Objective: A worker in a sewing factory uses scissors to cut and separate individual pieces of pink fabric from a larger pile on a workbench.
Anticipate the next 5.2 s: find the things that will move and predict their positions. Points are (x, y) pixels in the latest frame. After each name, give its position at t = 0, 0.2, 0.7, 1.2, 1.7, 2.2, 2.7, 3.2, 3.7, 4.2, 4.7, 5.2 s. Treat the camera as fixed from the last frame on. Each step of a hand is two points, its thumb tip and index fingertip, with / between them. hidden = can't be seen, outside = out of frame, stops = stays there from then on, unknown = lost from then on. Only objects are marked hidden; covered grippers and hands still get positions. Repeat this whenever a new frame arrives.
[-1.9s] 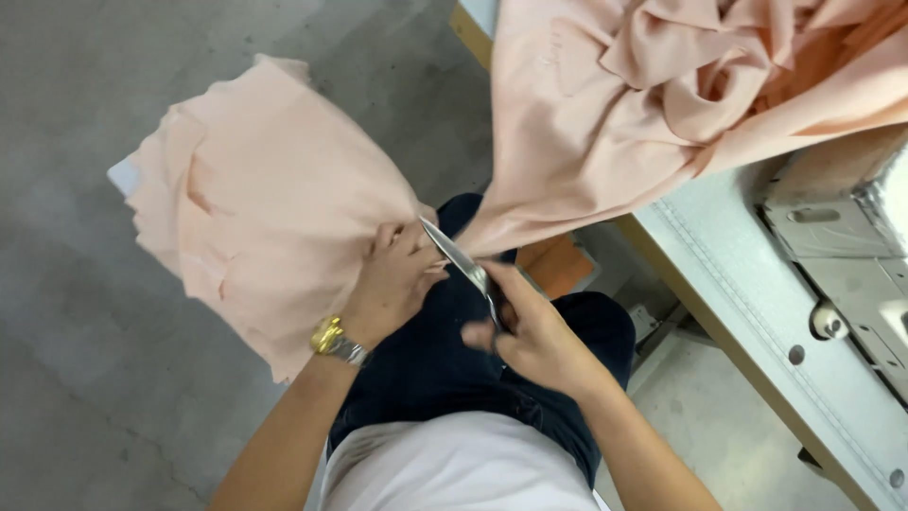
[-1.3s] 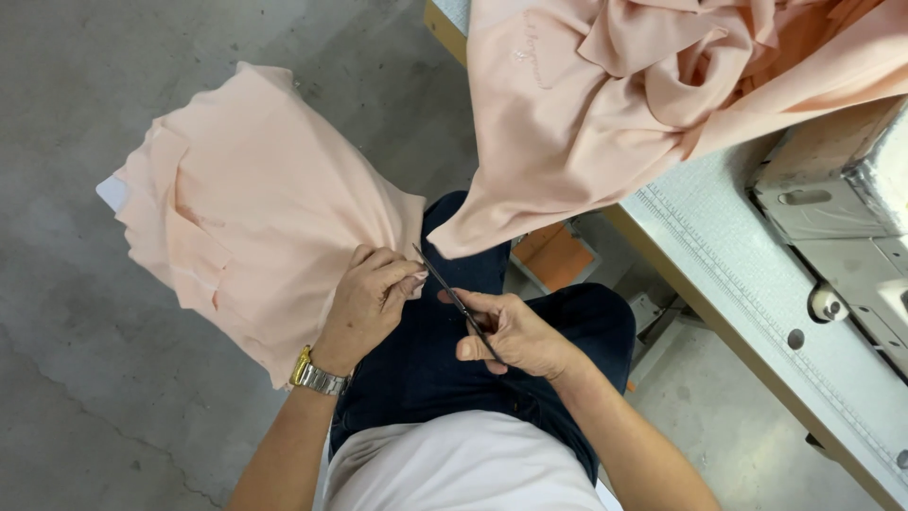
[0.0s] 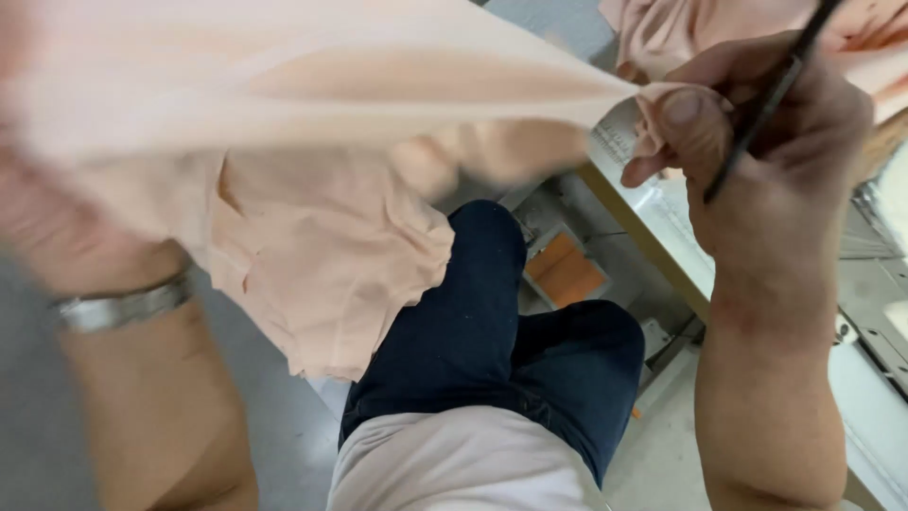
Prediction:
metal scissors: (777, 88) (567, 215) (466, 261) (485, 323) (458, 302) (514, 312) (628, 164) (852, 91) (485, 265) (518, 281) (448, 296) (610, 249)
pink fabric piece: (312, 78) (247, 179) (300, 210) (299, 202) (302, 201) (302, 205) (302, 205) (302, 205) hidden hidden hidden hidden
pink fabric piece: (681, 57) (637, 100) (593, 132) (607, 119) (607, 119) (607, 119) (544, 189) (273, 62) (333, 220) (313, 201) (320, 200) (291, 220)
pink fabric piece: hidden hidden hidden hidden hidden hidden hidden (674, 71) (571, 130) (563, 123) (563, 123) (554, 91)
left hand: (102, 163)/(103, 175) (9, 287)/(14, 223) (339, 273)/(318, 238) (436, 273)/(435, 278) (436, 275)/(434, 282) (501, 197)/(481, 153) (475, 262)/(447, 282) (25, 24)/outside (258, 322)/(191, 308) (438, 271)/(431, 267) (428, 273)/(424, 277) (552, 169)/(548, 148)
right hand: (656, 101)/(671, 95) (546, 243)/(517, 223) (454, 280)/(462, 275) (488, 370)/(472, 321) (457, 355)/(446, 297) (511, 372)/(489, 305) (639, 228)/(646, 189) (704, 112)/(723, 88) (497, 278)/(488, 268) (500, 354)/(508, 270) (446, 347)/(437, 292) (583, 292)/(574, 238)

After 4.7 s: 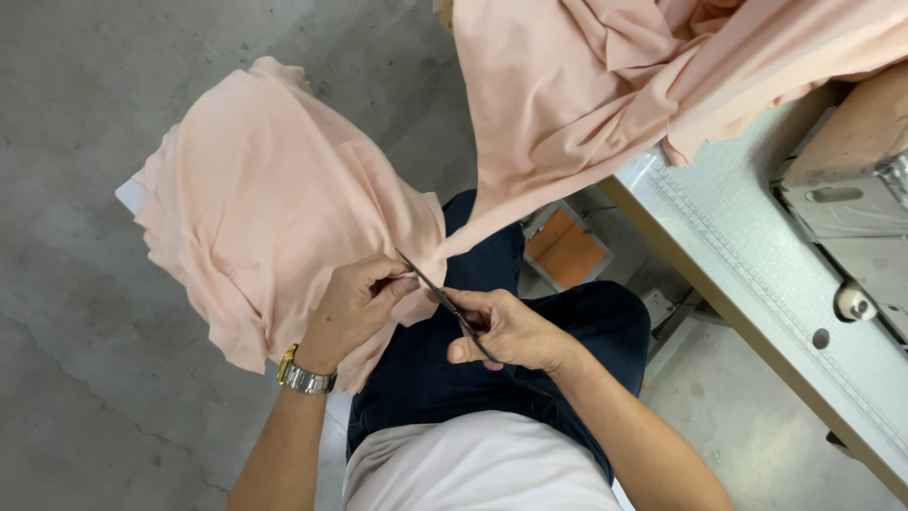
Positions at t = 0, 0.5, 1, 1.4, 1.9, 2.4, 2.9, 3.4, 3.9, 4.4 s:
metal scissors: (444, 299) (614, 250) (707, 96) (555, 187) (485, 250) (492, 311) (472, 287) (577, 284) (712, 154) (721, 64)
pink fabric piece: (291, 220) (259, 247) (259, 247) (259, 247) hidden hidden hidden hidden hidden hidden
pink fabric piece: (553, 114) (542, 72) (410, 168) (191, 201) (272, 216) (274, 212) (275, 212) (267, 220) stops
pink fabric piece: hidden hidden hidden (661, 66) (575, 116) (573, 81) (573, 81) (573, 81) (560, 126) (168, 109)
left hand: (420, 278)/(417, 282) (545, 156)/(539, 131) (320, 136)/(319, 117) (72, 266)/outside (394, 270)/(392, 240) (441, 266)/(441, 273) (443, 267)/(445, 274) (532, 213)/(478, 149) (458, 223)/(475, 189) outside
right hand: (445, 355)/(432, 293) (586, 298)/(573, 240) (712, 180)/(673, 153) (505, 230)/(521, 226) (472, 278)/(471, 263) (506, 366)/(481, 310) (478, 345)/(458, 281) (550, 336)/(551, 266) (703, 213)/(701, 189) (595, 91)/(611, 93)

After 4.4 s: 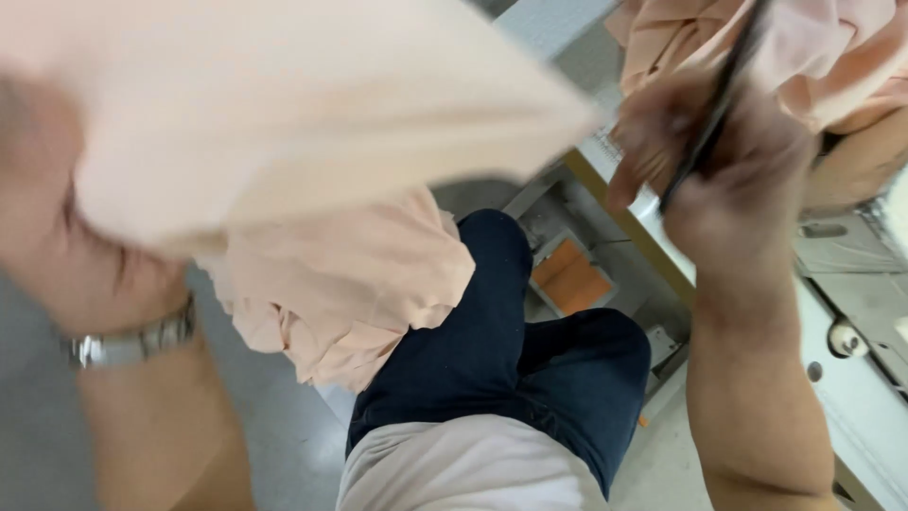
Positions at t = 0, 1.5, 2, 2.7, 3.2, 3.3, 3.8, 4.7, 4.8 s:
metal scissors: (717, 106) (512, 295) (730, 223) (557, 115) (575, 186) (508, 222) (489, 236) (547, 239) (547, 236)
pink fabric piece: (284, 106) (332, 217) (318, 224) (318, 224) hidden hidden hidden hidden hidden
pink fabric piece: hidden (630, 87) (577, 145) (404, 236) (236, 170) (218, 179) (308, 235) (341, 220) (318, 224)
pink fabric piece: hidden hidden hidden (633, 17) (571, 100) (528, 114) (512, 146) (563, 199) (565, 198)
left hand: (79, 107)/(48, 27) (497, 267)/(489, 251) (517, 222)/(511, 251) (250, 207)/(290, 213) (125, 287)/(92, 269) (187, 297)/(178, 305) (406, 243)/(394, 181) (316, 223)/(295, 221) (378, 292)/(362, 270)
right hand: (615, 121)/(628, 124) (505, 353)/(497, 289) (666, 245)/(695, 191) (618, 163)/(597, 149) (586, 240)/(550, 216) (548, 270)/(507, 247) (499, 280)/(500, 277) (537, 289)/(549, 288) (538, 291)/(545, 284)

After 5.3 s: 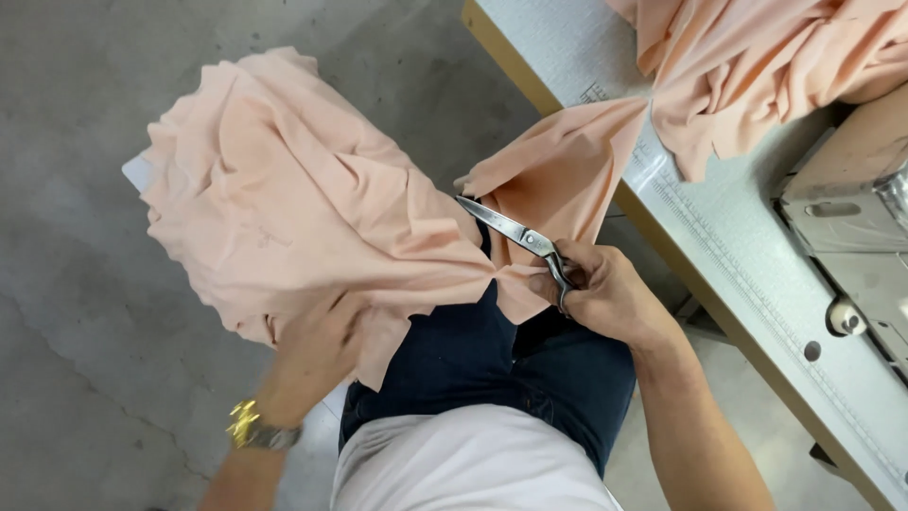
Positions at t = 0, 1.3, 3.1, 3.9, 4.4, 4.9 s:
metal scissors: (531, 240) (466, 308) (630, 139) (527, 313) (458, 313) (501, 300)
pink fabric piece: (305, 206) (293, 208) (369, 299) hidden hidden hidden
pink fabric piece: (560, 177) (538, 171) (158, 162) (315, 201) (303, 199) (307, 203)
pink fabric piece: hidden hidden (602, 38) (558, 113) (558, 113) (556, 126)
left hand: (371, 327)/(377, 313) (445, 284)/(434, 250) unknown
right hand: (526, 284)/(531, 279) (479, 362)/(447, 302) (569, 189)/(550, 171) (531, 381)/(507, 305) (455, 387)/(426, 295) (497, 358)/(484, 273)

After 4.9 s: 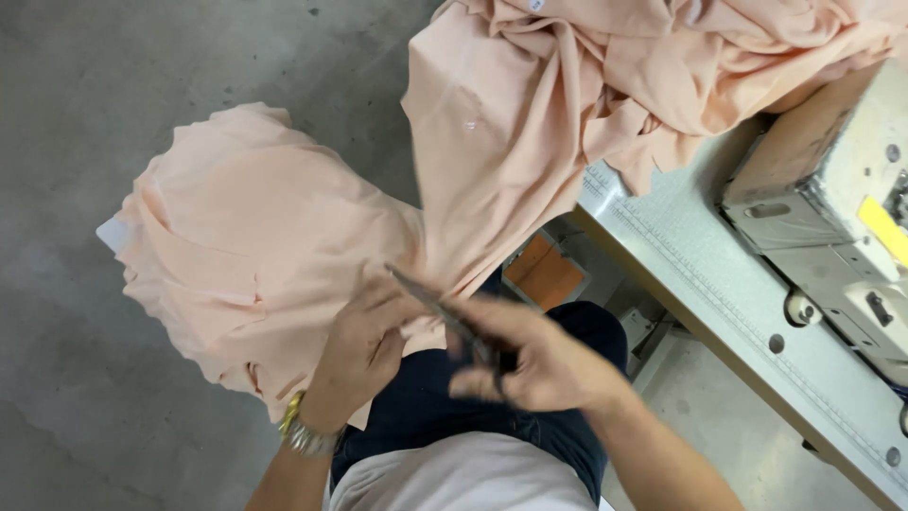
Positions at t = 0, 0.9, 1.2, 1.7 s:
metal scissors: (457, 324) (461, 255) (451, 270) (477, 307)
pink fabric piece: (490, 156) (93, 262) (259, 248) (270, 241)
pink fabric piece: hidden (419, 112) (436, 103) (447, 88)
left hand: (401, 325)/(432, 308) (76, 483)/(110, 434) (327, 350)/(313, 301) (406, 285)/(404, 284)
right hand: (458, 380)/(438, 299) (482, 281)/(460, 269) (458, 299)/(449, 296) (495, 369)/(464, 295)

